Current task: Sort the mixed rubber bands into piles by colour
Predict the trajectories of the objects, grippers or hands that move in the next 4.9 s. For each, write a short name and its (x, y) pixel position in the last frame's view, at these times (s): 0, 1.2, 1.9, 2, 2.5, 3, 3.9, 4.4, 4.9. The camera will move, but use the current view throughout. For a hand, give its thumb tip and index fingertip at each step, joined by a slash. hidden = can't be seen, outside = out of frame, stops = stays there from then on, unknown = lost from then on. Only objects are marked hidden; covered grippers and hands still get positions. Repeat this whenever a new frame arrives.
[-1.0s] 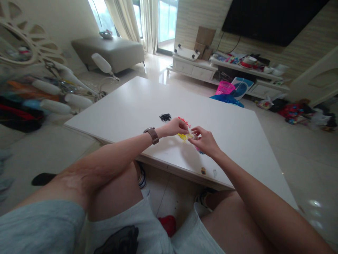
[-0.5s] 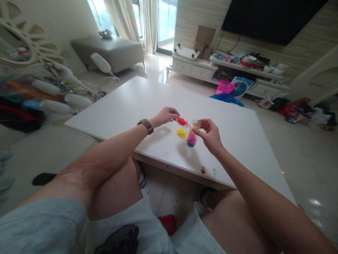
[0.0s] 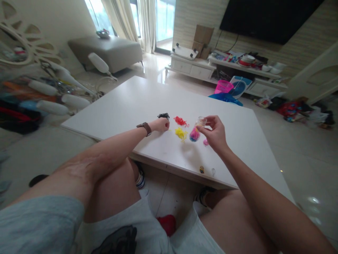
small clear bottle of coloured rubber bands: (197, 131) (197, 137) (194, 137) (194, 138) (195, 138) (196, 138) (195, 136) (193, 131) (190, 135)
pinch of yellow rubber bands: hidden (182, 129) (186, 132) (186, 133) (189, 134) (191, 134) hidden hidden hidden
left hand: (167, 129)/(167, 130) (182, 129)/(183, 129) (185, 134)/(186, 135) (185, 135)/(186, 134) (186, 134)/(189, 134) (190, 133)/(191, 131) (190, 124)/(191, 122) (192, 136)/(193, 127) (188, 143)/(192, 135)
right hand: (197, 127)/(205, 121) (195, 139)/(192, 132) (189, 139)/(188, 134) (189, 140)/(187, 134) (189, 138)/(189, 133) (190, 138)/(190, 133) (192, 135)/(194, 129) (195, 128)/(202, 126) (191, 137)/(189, 136)

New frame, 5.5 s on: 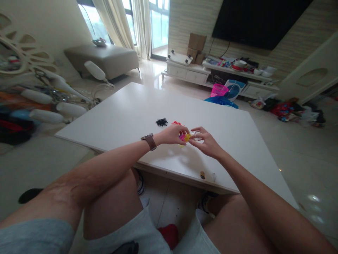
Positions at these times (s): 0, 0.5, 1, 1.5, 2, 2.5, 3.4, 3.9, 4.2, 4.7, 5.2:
small clear bottle of coloured rubber bands: (187, 137) (186, 138) (190, 134) (196, 137) (197, 140) (194, 139) (194, 142) (193, 142) (193, 144) stops
pinch of yellow rubber bands: hidden hidden hidden hidden (177, 135) (181, 135) (185, 139) (186, 138) (187, 138) stops
left hand: (186, 145)/(189, 137) (184, 145)/(187, 138) (177, 142)/(182, 132) (176, 139)/(179, 137) (176, 136)/(175, 136) (181, 137)/(180, 137) (183, 138)/(184, 138) (186, 138)/(186, 135) (186, 137)/(184, 132) (186, 135)/(186, 131) (188, 135)/(187, 134)
right hand: (189, 141)/(188, 140) (187, 142)/(185, 139) (192, 134)/(192, 133) (196, 134)/(201, 133) (195, 139)/(204, 127) (194, 143)/(190, 136) (191, 145)/(187, 138) (190, 144)/(187, 138) stops

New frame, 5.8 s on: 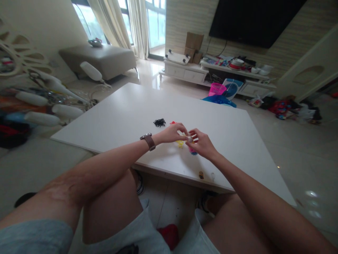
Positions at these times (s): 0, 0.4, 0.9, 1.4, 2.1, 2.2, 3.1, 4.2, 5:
pinch of yellow rubber bands: hidden hidden hidden (179, 138) (185, 137) (185, 138) (185, 138) (187, 139) hidden
left hand: (189, 139)/(189, 137) (193, 140)/(190, 142) (181, 136)/(182, 133) (178, 141)/(178, 140) (185, 140)/(184, 140) (185, 141)/(185, 140) (183, 136)/(183, 134) (186, 135)/(187, 138) (191, 135)/(190, 139)
right hand: (186, 142)/(188, 136) (188, 141)/(188, 130) (194, 138)/(195, 127) (195, 141)/(195, 130) (192, 146)/(190, 141) (191, 146)/(189, 141) (188, 145)/(188, 140) (188, 143)/(189, 137) (186, 143)/(188, 134)

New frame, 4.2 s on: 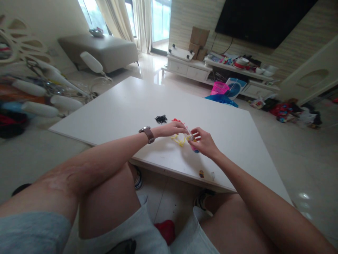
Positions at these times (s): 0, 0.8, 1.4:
left hand: (188, 133)/(189, 136) (193, 133)/(192, 137) (173, 138)/(178, 137)

